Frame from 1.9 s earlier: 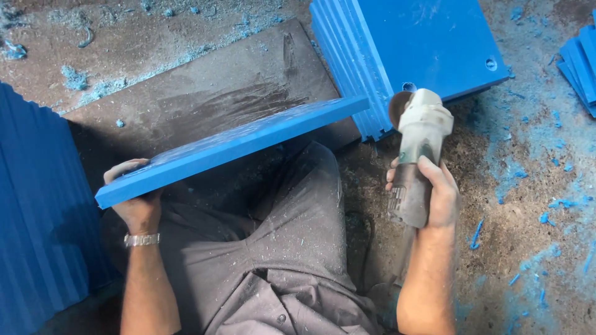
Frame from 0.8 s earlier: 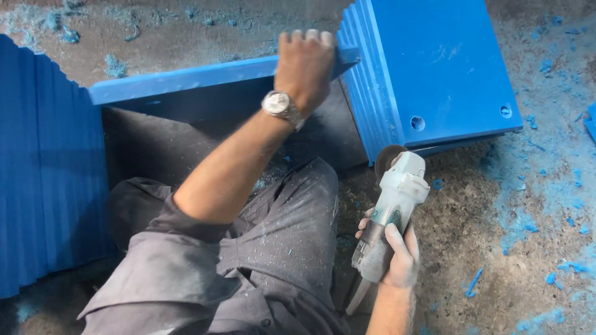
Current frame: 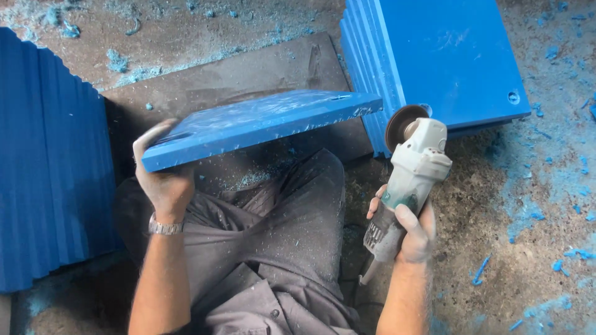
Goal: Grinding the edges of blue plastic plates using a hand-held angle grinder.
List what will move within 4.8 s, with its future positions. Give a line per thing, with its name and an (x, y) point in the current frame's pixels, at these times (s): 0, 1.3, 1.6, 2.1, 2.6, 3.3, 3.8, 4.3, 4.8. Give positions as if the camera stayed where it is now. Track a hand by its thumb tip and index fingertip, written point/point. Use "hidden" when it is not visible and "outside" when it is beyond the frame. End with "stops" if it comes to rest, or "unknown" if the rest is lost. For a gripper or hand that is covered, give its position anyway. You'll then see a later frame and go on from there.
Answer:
blue plastic plate: (261, 124) (253, 122) (255, 121) (249, 119) (250, 120) (250, 117) (249, 118) (241, 120) (240, 120)
angle grinder: (408, 184) (409, 178) (404, 176) (382, 175) (391, 173) (364, 172) (362, 168) (301, 176) (225, 192)
left hand: (193, 147)/(153, 130) (189, 145)/(156, 130) (187, 146)/(157, 131) (190, 143)/(157, 129) (187, 141)/(155, 129) (186, 140)/(153, 130) (182, 146)/(155, 131) (187, 149)/(152, 130) (179, 151)/(152, 132)
right hand: (401, 211)/(397, 180) (394, 200)/(400, 172) (389, 200)/(397, 171) (366, 202)/(379, 171) (370, 196)/(383, 169) (350, 197)/(363, 167) (339, 195)/(355, 165) (286, 216)/(300, 178) (223, 233)/(242, 182)

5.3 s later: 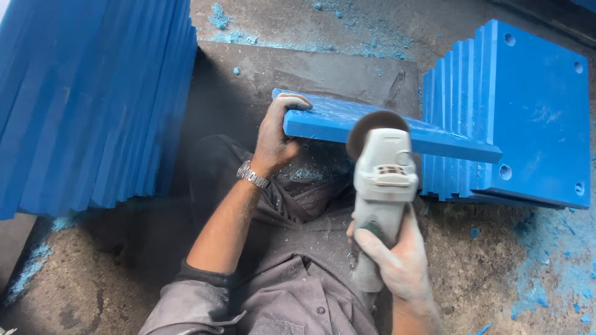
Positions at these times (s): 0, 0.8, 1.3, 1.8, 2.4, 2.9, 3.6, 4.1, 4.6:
blue plastic plate: (377, 126) (374, 128) (378, 127) (380, 132) (380, 135) (381, 137) (377, 136) (370, 138) (360, 136)
angle grinder: (380, 197) (326, 189) (354, 218) (417, 238) (514, 267) (527, 269) (502, 255) (511, 255) (490, 252)
left hand: (311, 133)/(305, 105) (313, 135)/(302, 108) (310, 135)/(305, 112) (305, 134)/(305, 114) (306, 135)/(306, 116) (314, 128)/(313, 117) (318, 134)/(309, 118) (315, 132)/(305, 118) (310, 132)/(300, 117)
right hand: (362, 230)/(378, 196) (320, 229)/(336, 187) (345, 256)/(352, 214) (417, 259)/(406, 228) (518, 288)/(505, 253) (520, 284)/(513, 254) (506, 275)/(486, 246) (542, 275)/(487, 233) (519, 261)/(465, 235)

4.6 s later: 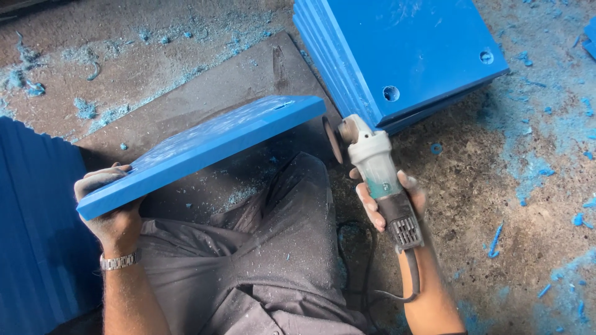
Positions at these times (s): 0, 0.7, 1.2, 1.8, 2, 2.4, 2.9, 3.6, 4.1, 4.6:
blue plastic plate: (207, 149) (188, 85) (214, 105) (207, 109) (214, 120) (206, 139) (208, 140) (215, 147) stops
angle grinder: (380, 179) (392, 206) (386, 205) (339, 203) (297, 211) (199, 236) (225, 223) (347, 170) (204, 251) (200, 242)
left hand: (148, 180)/(116, 180) (221, 34)/(196, 10) (308, 51)/(308, 39) (132, 146)/(89, 136) (149, 164)/(118, 156) (165, 183)/(129, 175) (158, 185)/(128, 179) (156, 191)/(131, 184) (171, 191)/(143, 180) (161, 198)/(144, 183)
right hand: (405, 173)/(354, 176) (408, 218)/(371, 197) (396, 222)/(372, 197) (343, 219)/(328, 195) (298, 235)/(291, 204) (200, 269)/(202, 228) (216, 249)/(225, 213) (343, 181)/(341, 163) (202, 272)/(203, 239) (188, 251)/(199, 234)

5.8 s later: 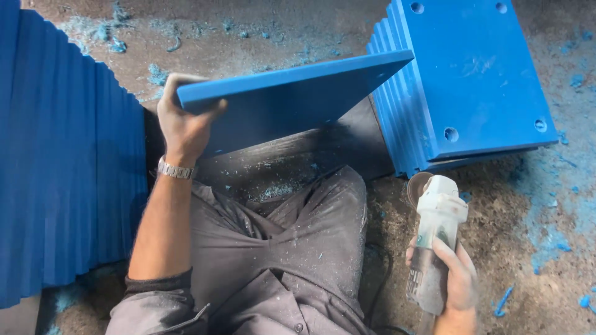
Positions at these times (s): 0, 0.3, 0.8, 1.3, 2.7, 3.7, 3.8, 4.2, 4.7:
blue plastic plate: (289, 100) (232, 72) (258, 93) (271, 96) (269, 132) (269, 130) (267, 130) (263, 136) (263, 130)
angle grinder: (434, 242) (421, 241) (417, 235) (397, 223) (327, 180) (416, 164) (434, 159) (360, 181) (247, 221)
left hand: (228, 103)/(204, 85) (295, 13)/outside (365, 49)/(364, 39) (225, 109)/(158, 89) (229, 169)/(191, 143) (222, 160)/(186, 145) (222, 159)/(186, 145) (211, 159)/(189, 149) (206, 157)/(181, 145)
right hand: (438, 243)/(424, 231) (424, 243)/(411, 233) (417, 243)/(408, 226) (395, 243)/(386, 217) (327, 212)/(335, 168) (409, 177)/(405, 156) (428, 168)/(423, 151) (351, 201)/(354, 172) (242, 257)/(249, 209)

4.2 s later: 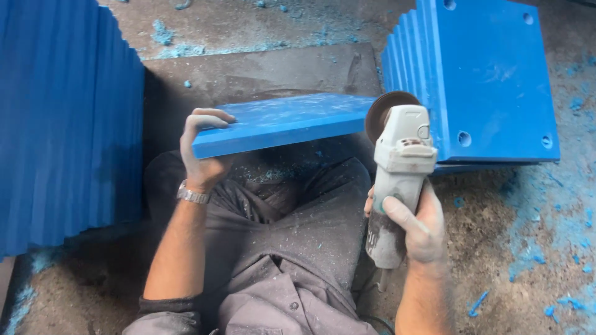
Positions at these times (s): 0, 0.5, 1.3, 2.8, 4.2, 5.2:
blue plastic plate: (298, 121) (302, 114) (287, 120) (299, 135) (305, 137) hidden
angle grinder: (398, 181) (284, 205) (316, 205) (451, 220) (498, 229) (435, 235)
left hand: (241, 137)/(221, 123) (237, 134)/(212, 118) (240, 147)/(211, 128) (241, 160)/(231, 146) (254, 173)/(240, 158) unknown
right hand: (389, 201)/(390, 172) (273, 243)/(280, 194) (292, 236)/(300, 200) (453, 223)/(434, 205) (502, 226)/(473, 221) (416, 251)/(449, 245)

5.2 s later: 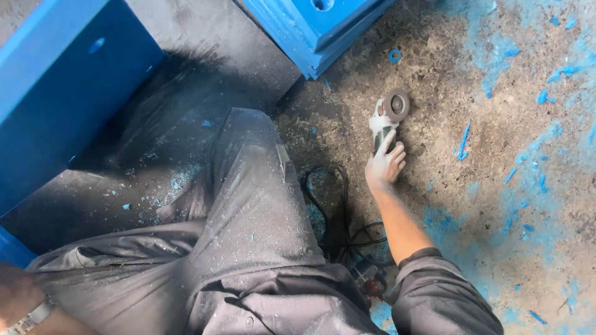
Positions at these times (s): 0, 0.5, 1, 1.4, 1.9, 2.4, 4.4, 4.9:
blue plastic plate: hidden hidden hidden (114, 185) (124, 207) outside outside hidden
angle grinder: (386, 126) (389, 126) (383, 126) (346, 164) stops
right hand: (374, 155)/(398, 130) (368, 157)/(394, 131) (347, 145)/(366, 135) (262, 107)/(229, 125) (244, 162)/(231, 163) (220, 163)/(209, 159) outside outside/(0, 305)

